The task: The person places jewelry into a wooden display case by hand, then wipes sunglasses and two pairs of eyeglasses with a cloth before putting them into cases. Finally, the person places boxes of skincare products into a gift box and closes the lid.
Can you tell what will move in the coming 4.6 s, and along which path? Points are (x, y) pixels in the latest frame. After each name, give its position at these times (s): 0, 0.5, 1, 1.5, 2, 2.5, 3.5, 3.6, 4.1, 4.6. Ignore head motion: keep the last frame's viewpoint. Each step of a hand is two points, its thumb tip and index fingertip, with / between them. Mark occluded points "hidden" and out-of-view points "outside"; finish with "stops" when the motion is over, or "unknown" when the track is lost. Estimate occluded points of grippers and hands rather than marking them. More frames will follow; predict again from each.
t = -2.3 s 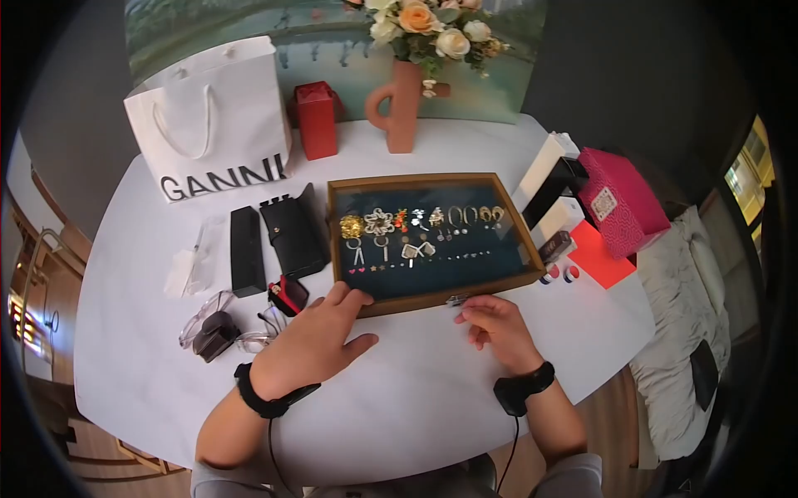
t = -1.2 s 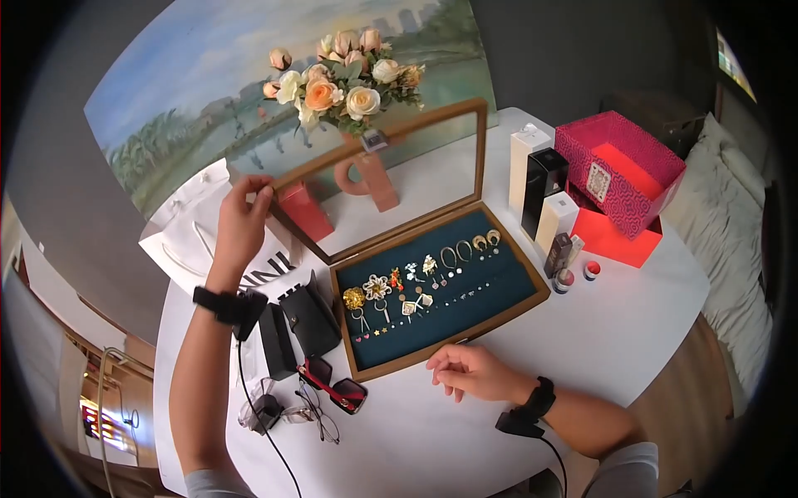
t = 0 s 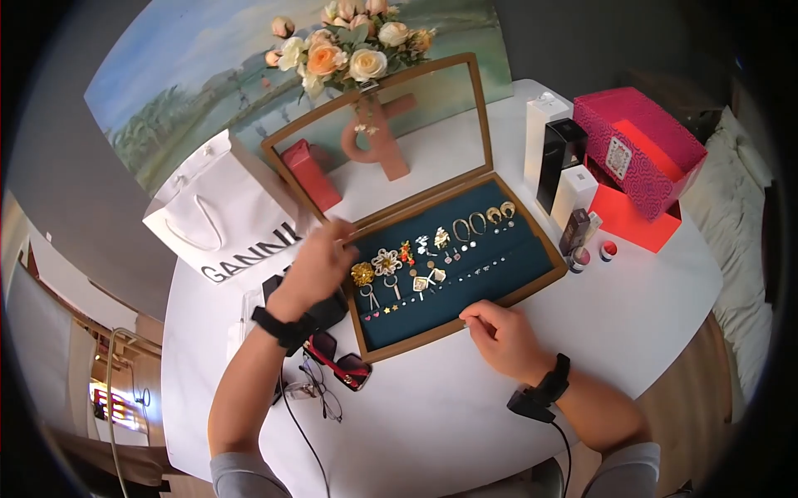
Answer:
round gold brooch: (363, 273) (360, 283) (356, 297) (351, 314) (374, 392) (383, 415) stops
openwork flower brooch: (387, 261) (387, 261) (388, 258) (385, 318) (408, 387) stops
orange and gold brooch: (407, 253) (407, 253) (407, 253) (407, 253) (407, 253) (407, 253) (418, 237) (418, 240) (404, 221) (448, 357)
silver ring-and-bar earring: (369, 296) (369, 296) (369, 296) (369, 296) (369, 296) (369, 296) (369, 296) (379, 294) (386, 289) (392, 332)
silver ring-and-bar earring: (393, 285) (393, 285) (393, 285) (393, 285) (393, 285) (393, 285) (393, 285) (393, 285) (394, 281) (405, 330)
left hand: (352, 251)/(349, 230) (365, 254)/(367, 244) (392, 263)/(382, 247) (391, 318)/(380, 312) (400, 398)/(387, 377) (354, 428)/(354, 402) (371, 281)/(379, 267) (378, 286)/(386, 270) (383, 284)/(388, 271) (384, 329)/(392, 319)
right hand: (472, 321)/(469, 318) (465, 328)/(461, 327) (463, 331)/(459, 330) (463, 332)/(459, 331) (464, 333)/(460, 333) (443, 312)/(439, 313) (421, 249)/(411, 234) (420, 248)/(414, 237) (400, 237)/(401, 215) (444, 375)/(439, 354)

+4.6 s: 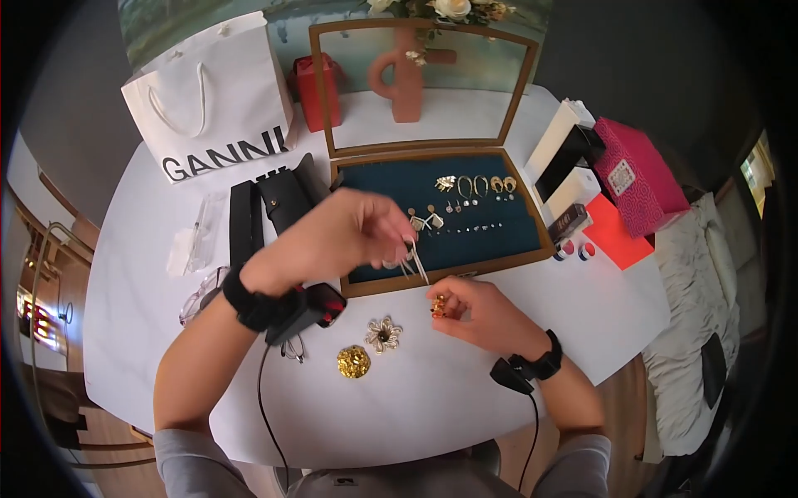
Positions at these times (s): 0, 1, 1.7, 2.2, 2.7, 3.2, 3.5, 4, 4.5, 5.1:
orange and gold brooch: (439, 305) (422, 308) stops
gold and pearl spray brooch: (445, 183) (445, 183) (425, 214) (403, 373) (399, 379) stops
silver ring-and-bar earring: (401, 261) (381, 307) stops
silver ring-and-bar earring: (416, 261) (404, 311) stops
oval hoop earring: (465, 187) (465, 187) (452, 172) (433, 266) (407, 368) stops
chunky gold hoop earring: (496, 184) (496, 184) (496, 184) (496, 184) (496, 184) (496, 178) (496, 175) (480, 157) (462, 311) (451, 305)
chunky gold hoop earring: (509, 184) (509, 184) (509, 184) (509, 184) hidden hidden hidden (491, 173) (473, 320) (470, 321)
left hand: (399, 254)/(410, 244) (430, 198)/(433, 177) (427, 228)/(415, 219) (392, 351)/(399, 346) (403, 267)/(404, 256) (428, 222)/(426, 201) (422, 214)/(425, 204) (411, 200)/(413, 200) (403, 199)/(405, 200) (403, 204)/(402, 202)
right hand: (437, 323)/(433, 300) (482, 168)/(482, 159) (464, 161)/(463, 159) (419, 362)/(418, 357) (508, 182)/(515, 177) (501, 191)/(502, 176) (499, 182)/(498, 173) (491, 161)/(497, 159) (475, 314)/(480, 307) (471, 308)/(473, 299)

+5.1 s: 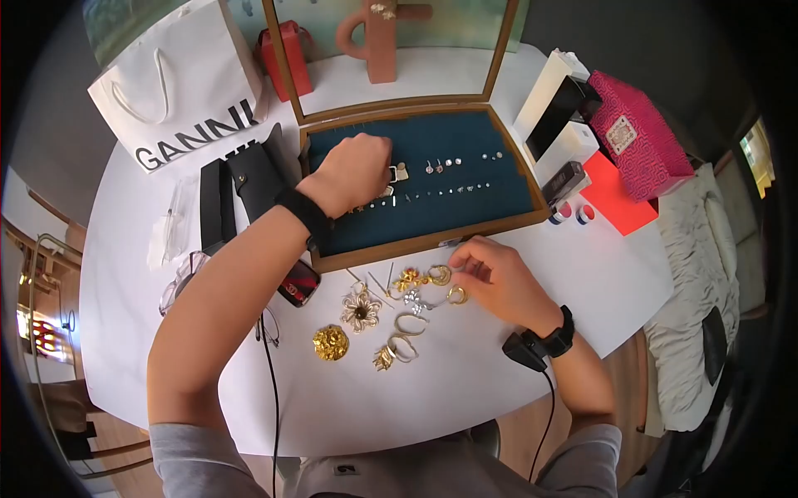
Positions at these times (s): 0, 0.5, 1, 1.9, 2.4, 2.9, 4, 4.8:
orange and gold brooch: (409, 279) (409, 279) (409, 279) (409, 279) (409, 279) (396, 286) hidden (427, 273)
silver floral brooch: (418, 301) (418, 301) (402, 307) (372, 312) (372, 312) (372, 312) hidden (431, 301)
oval hoop earring: (410, 324) (410, 324) (403, 328) (391, 328) stops
chunky gold hoop earring: (456, 294) (452, 297) (448, 293) (441, 286) stops
square drop earring: (390, 177) (382, 184) (331, 265) (266, 327) (260, 345) (283, 371) (302, 354) (386, 278)
square drop earring: (400, 172) (394, 182) (338, 269) (266, 351) (255, 344) (275, 360) (297, 351) (388, 270)
left hand: (377, 168)/(377, 165) (375, 167)/(379, 161) (321, 263)/(319, 259) (248, 334)/(247, 327) (251, 322)/(257, 331) (272, 330)/(279, 360) (278, 331)/(320, 332) (361, 261)/(387, 255)
right hand: (457, 279)/(459, 268) (455, 298)/(455, 268) (399, 346)/(405, 283) (431, 171)/(422, 161) (418, 168)/(407, 172) (386, 302)/(388, 288) (417, 285)/(416, 283) (453, 265)/(421, 259)

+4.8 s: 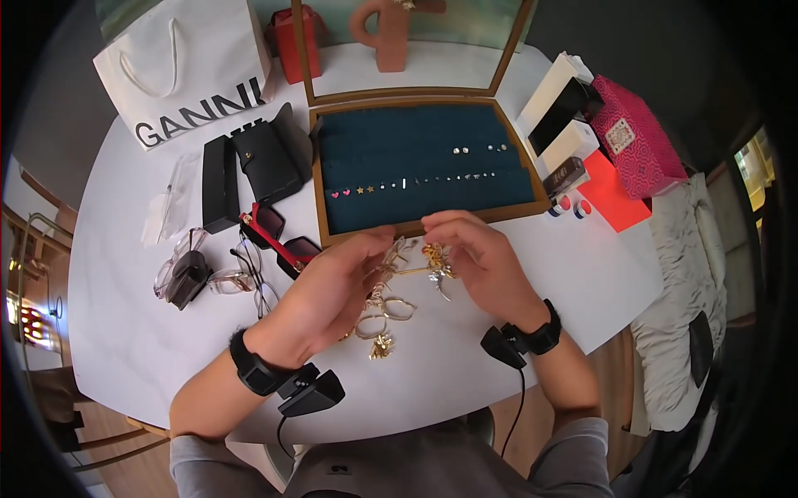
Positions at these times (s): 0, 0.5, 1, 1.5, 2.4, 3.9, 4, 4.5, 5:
pair of pearl stud earrings: (461, 149) (461, 149) (463, 139) (419, 218) hidden hidden hidden hidden hidden
left hand: (379, 236)/(402, 233) (251, 142)/(312, 116) (169, 131)/(214, 91) (190, 130)/(241, 99) (213, 138)/(259, 112) (222, 139)/(266, 117) (222, 137)/(268, 117) (254, 150)/(296, 135) (253, 148)/(294, 135)
right hand: (463, 247)/(434, 238) (459, 157)/(453, 140) (466, 134)/(464, 132) (431, 225)/(423, 216) (497, 148)/(491, 147) (504, 137)/(505, 135) (507, 137)/(509, 135) (413, 240)/(416, 241) (435, 213)/(423, 207)

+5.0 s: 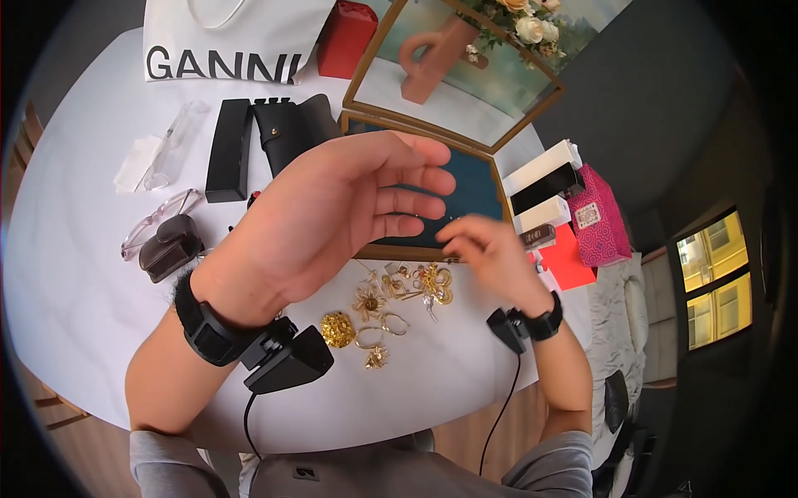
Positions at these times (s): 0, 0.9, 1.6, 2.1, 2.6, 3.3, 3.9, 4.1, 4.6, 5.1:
right hand: (455, 246)/(447, 239) (474, 200)/(483, 219) (464, 197)/(467, 216) (457, 184)/(458, 214) (441, 187)/(454, 214) (453, 182)/(466, 208) (468, 194)/(469, 188) (437, 258)/(436, 250) (419, 219)/(417, 208) (380, 208)/(376, 205)

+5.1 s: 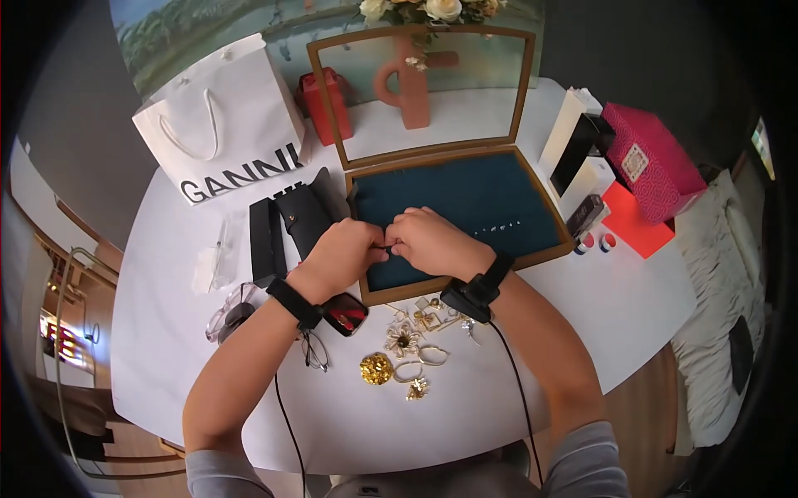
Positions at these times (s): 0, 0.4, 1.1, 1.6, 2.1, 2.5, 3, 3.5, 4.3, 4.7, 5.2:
pink heart stud earrings: hidden hidden hidden (359, 276) (362, 280) (371, 282) (369, 263) (378, 268) (379, 270) (380, 271) hidden
left hand: (383, 257)/(381, 249) (380, 251)/(378, 248) (338, 283)/(357, 281) (336, 252)/(372, 242) (337, 258)/(376, 249) (354, 258)/(390, 249) (353, 240)/(383, 230) (363, 243)/(395, 237) (363, 243)/(396, 238) (363, 244)/(394, 242) (354, 355)/(352, 373)
right hand: (397, 251)/(394, 249) (405, 242)/(398, 247) (411, 242)/(408, 246) (410, 247)/(410, 247) (372, 264)/(370, 257) (387, 251)/(384, 245) (416, 242)/(417, 239) (403, 242)/(399, 237) (428, 231)/(430, 231) (403, 238)/(410, 233) (436, 240)/(439, 237)

